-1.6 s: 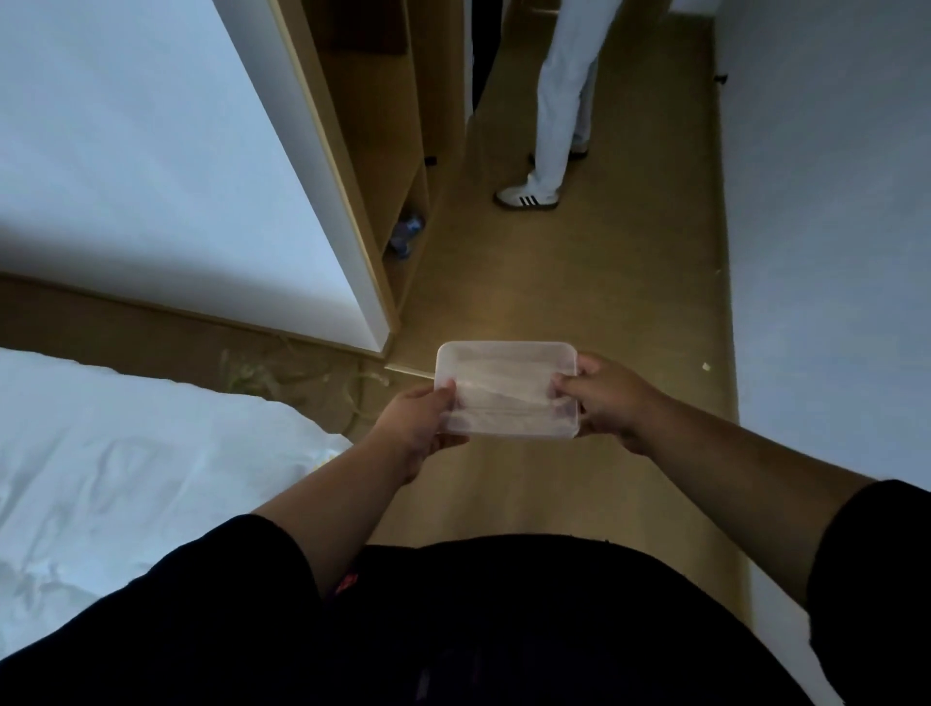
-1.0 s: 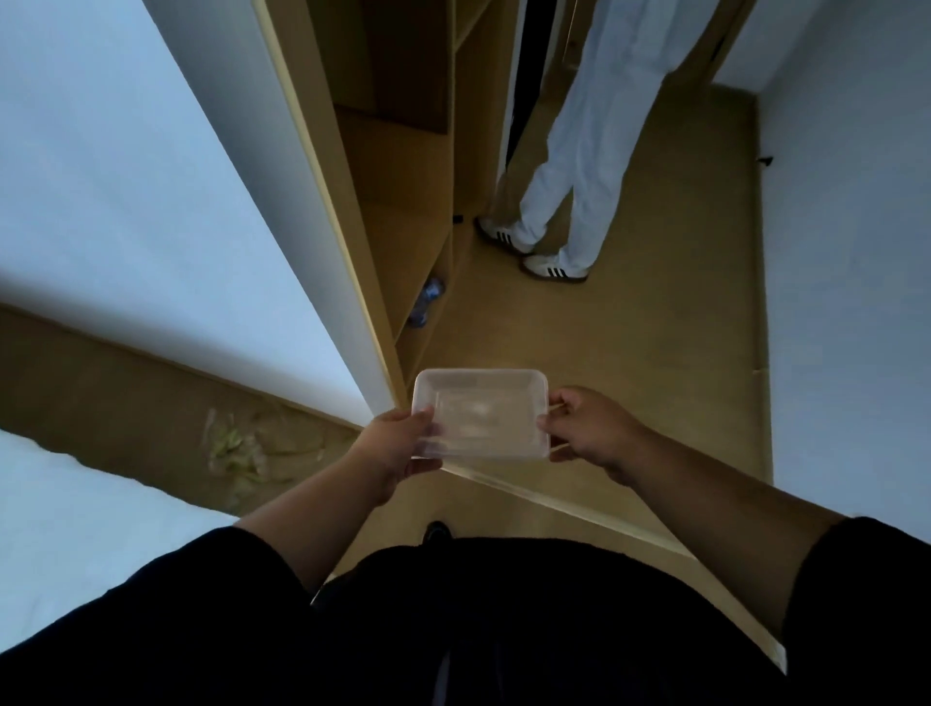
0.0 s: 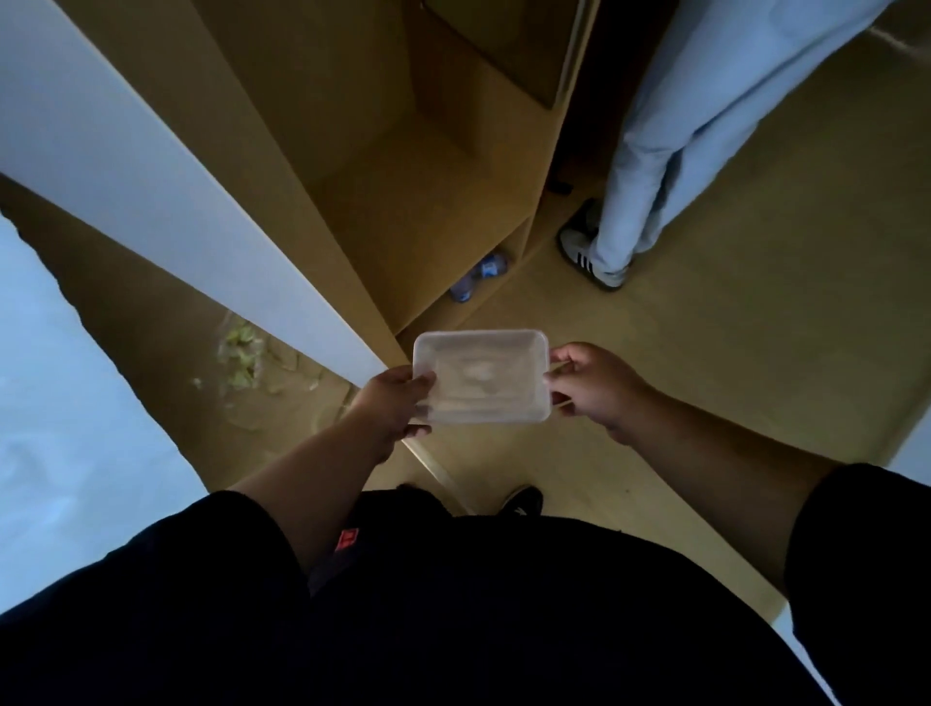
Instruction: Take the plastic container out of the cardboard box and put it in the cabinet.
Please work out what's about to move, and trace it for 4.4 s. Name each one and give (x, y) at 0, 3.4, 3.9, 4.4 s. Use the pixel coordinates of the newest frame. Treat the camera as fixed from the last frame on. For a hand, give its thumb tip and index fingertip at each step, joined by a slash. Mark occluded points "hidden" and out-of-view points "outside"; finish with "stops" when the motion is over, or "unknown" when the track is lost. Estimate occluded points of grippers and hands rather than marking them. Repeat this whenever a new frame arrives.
clear plastic container: (482, 377) (306, 185) stops

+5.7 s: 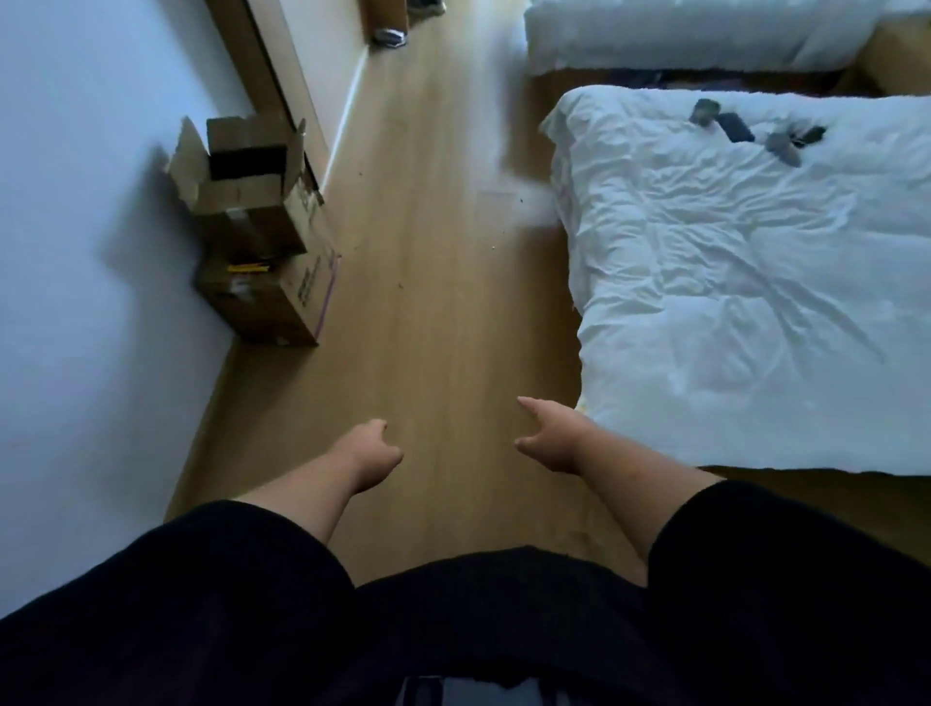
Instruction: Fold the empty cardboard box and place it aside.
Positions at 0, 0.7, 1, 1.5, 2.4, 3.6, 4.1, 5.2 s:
open empty cardboard box: (247, 189) (247, 189) (247, 189) (247, 189) (247, 189) (255, 179) (248, 173) (306, 93)
left hand: (397, 448)/(381, 419) (355, 308)/(338, 294) (327, 242)/(313, 230) (330, 160)/(308, 153) (257, 105)/(243, 107) (261, 151)/(256, 163) (243, 159)/(233, 162) (280, 106)/(267, 105)
right hand: (516, 439)/(523, 394) (436, 283)/(433, 259) (394, 224)/(397, 203) (387, 133)/(379, 123) (299, 69)/(286, 66) (260, 101)/(255, 108) (251, 107)/(254, 111) (333, 51)/(333, 52)

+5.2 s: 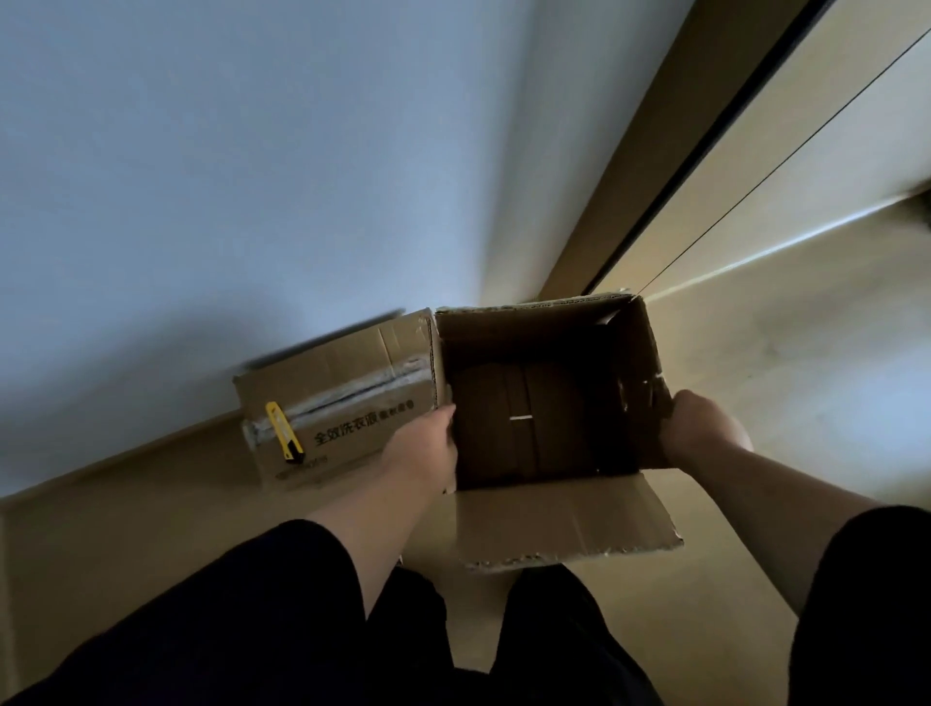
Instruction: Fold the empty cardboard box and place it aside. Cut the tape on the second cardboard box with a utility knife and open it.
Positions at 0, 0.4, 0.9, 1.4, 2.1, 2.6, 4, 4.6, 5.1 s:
open empty cardboard box: (541, 419) (612, 401) (573, 394) (554, 388) (540, 407) (505, 400) stops
yellow utility knife: (284, 432) (284, 432) (284, 432) (284, 432) (284, 432) (284, 432) (367, 401) (420, 397) (410, 396)
left hand: (445, 435)/(447, 394) (538, 426)/(532, 392) (518, 416)/(507, 390) (506, 401)/(501, 376) (509, 400)/(502, 371) (375, 380)/(373, 363) (371, 396)/(374, 403) (419, 386)/(419, 396) (409, 382)/(411, 393)
right hand: (674, 425)/(675, 422) (721, 403)/(721, 399) (658, 386)/(655, 383) (632, 381)/(632, 378) (572, 353)/(578, 344) (422, 356)/(427, 337) (381, 414)/(366, 416) (423, 403)/(426, 408) (416, 406)/(411, 409)

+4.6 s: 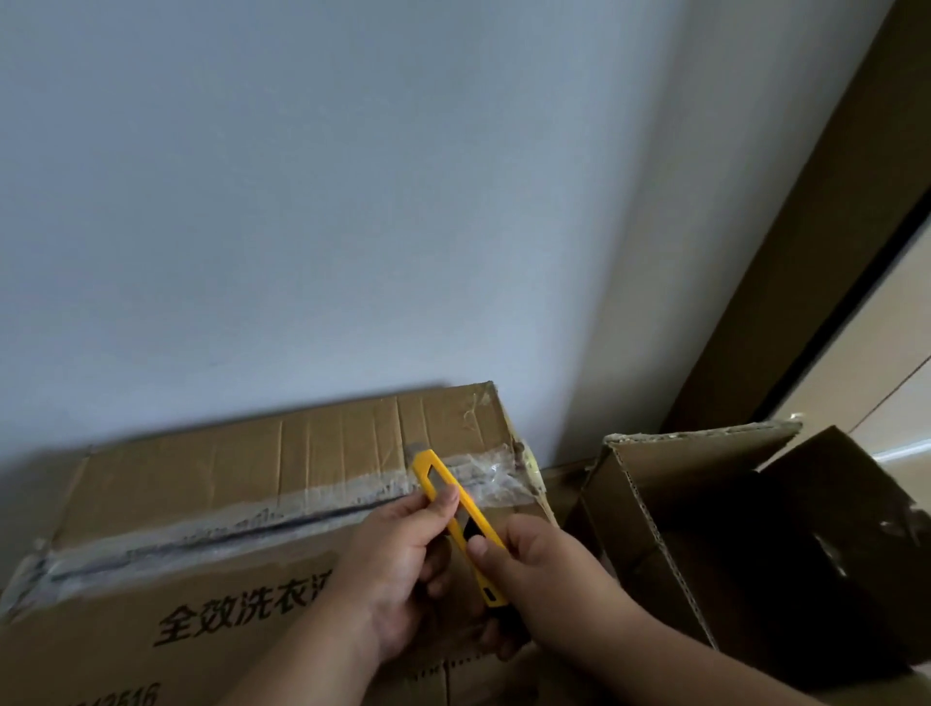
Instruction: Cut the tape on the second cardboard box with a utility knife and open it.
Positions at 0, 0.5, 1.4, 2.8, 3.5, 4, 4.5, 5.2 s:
yellow utility knife: (461, 524) (433, 518) (555, 495) (552, 518) (530, 487) (555, 476) (484, 472) (124, 575)
left hand: (462, 491)/(459, 517) (439, 482)/(438, 510) (494, 522)/(488, 473) (503, 539)/(489, 477) (500, 556)/(485, 520) (496, 542)/(486, 492) (402, 554)/(398, 489) (22, 582)/(48, 553)
right hand: (467, 539)/(472, 562) (447, 547)/(432, 555) (561, 500)/(540, 453) (556, 526)/(534, 479) (541, 499)/(509, 442) (574, 479)/(546, 440) (513, 490)/(478, 432) (149, 599)/(116, 527)

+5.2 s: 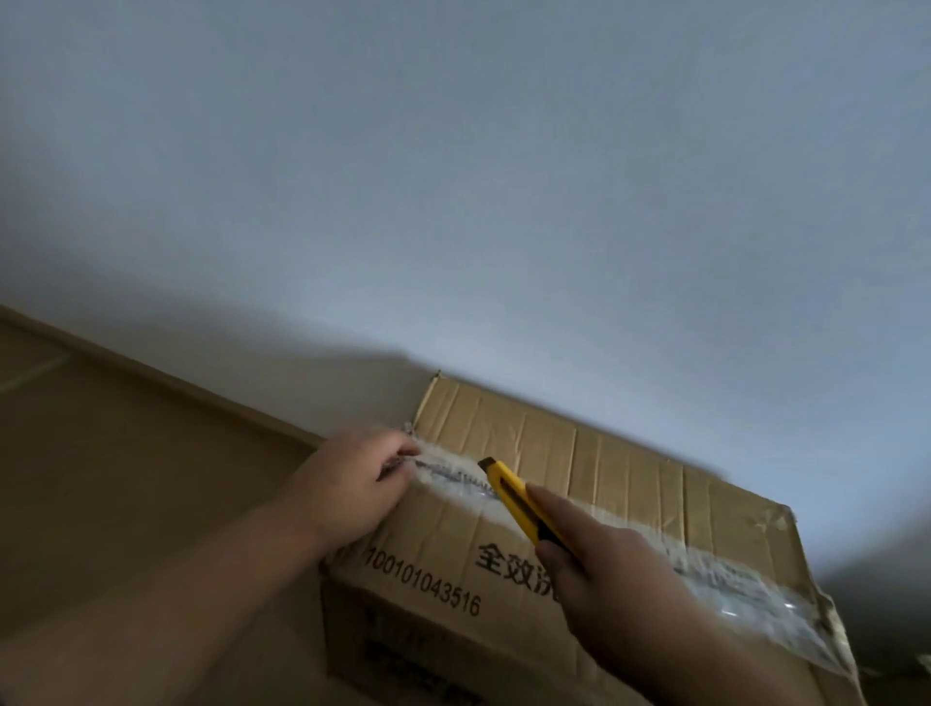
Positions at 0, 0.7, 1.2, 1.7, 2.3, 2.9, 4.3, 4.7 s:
yellow utility knife: (524, 509) (416, 461) (405, 458) (388, 461) (349, 506) (434, 541) (496, 559) (500, 555)
left hand: (415, 458)/(425, 444) (381, 445)/(387, 443) (378, 442)/(388, 452) (403, 420)/(403, 439) (403, 424)/(387, 440) (406, 430)/(410, 432) (416, 447)/(402, 426) (443, 466)/(407, 444)
right hand: (531, 540)/(520, 466) (420, 471)/(414, 452) (418, 475)/(396, 479) (382, 482)/(387, 459) (337, 522)/(346, 513) (411, 569)/(432, 475) (506, 617)/(501, 507) (507, 605)/(502, 505)

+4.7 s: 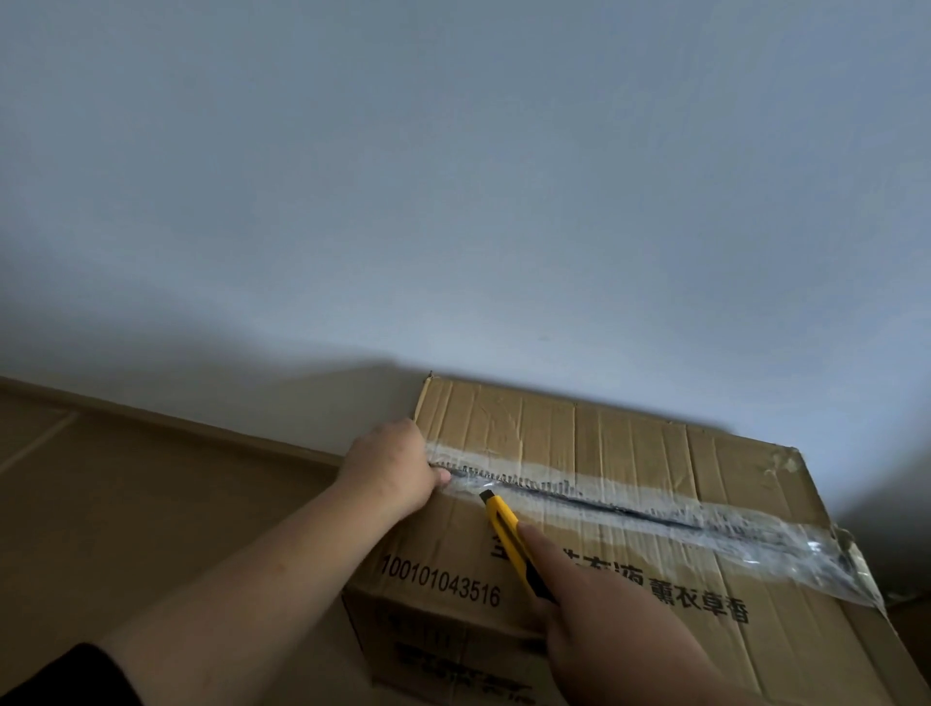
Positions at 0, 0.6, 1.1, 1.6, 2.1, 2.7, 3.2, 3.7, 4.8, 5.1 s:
yellow utility knife: (515, 544) (531, 539) (530, 520) (531, 517) (512, 512) (488, 474) (461, 465) (470, 473) (605, 496) (678, 514)
left hand: (450, 466)/(412, 449) (436, 472)/(406, 435) (431, 470)/(399, 469) (403, 455)/(401, 469) (442, 476)/(405, 499) (413, 468)/(404, 492) (408, 466)/(402, 492) (403, 468)/(399, 492) (401, 469)/(398, 490) (397, 474)/(398, 493)
right hand: (528, 591)/(510, 495) (544, 586)/(527, 490) (540, 564)/(526, 470) (540, 562)/(531, 470) (531, 556)/(508, 467) (530, 489)/(503, 470) (497, 471)/(476, 460) (523, 490)/(480, 461) (671, 495)/(615, 475) (752, 512)/(695, 497)

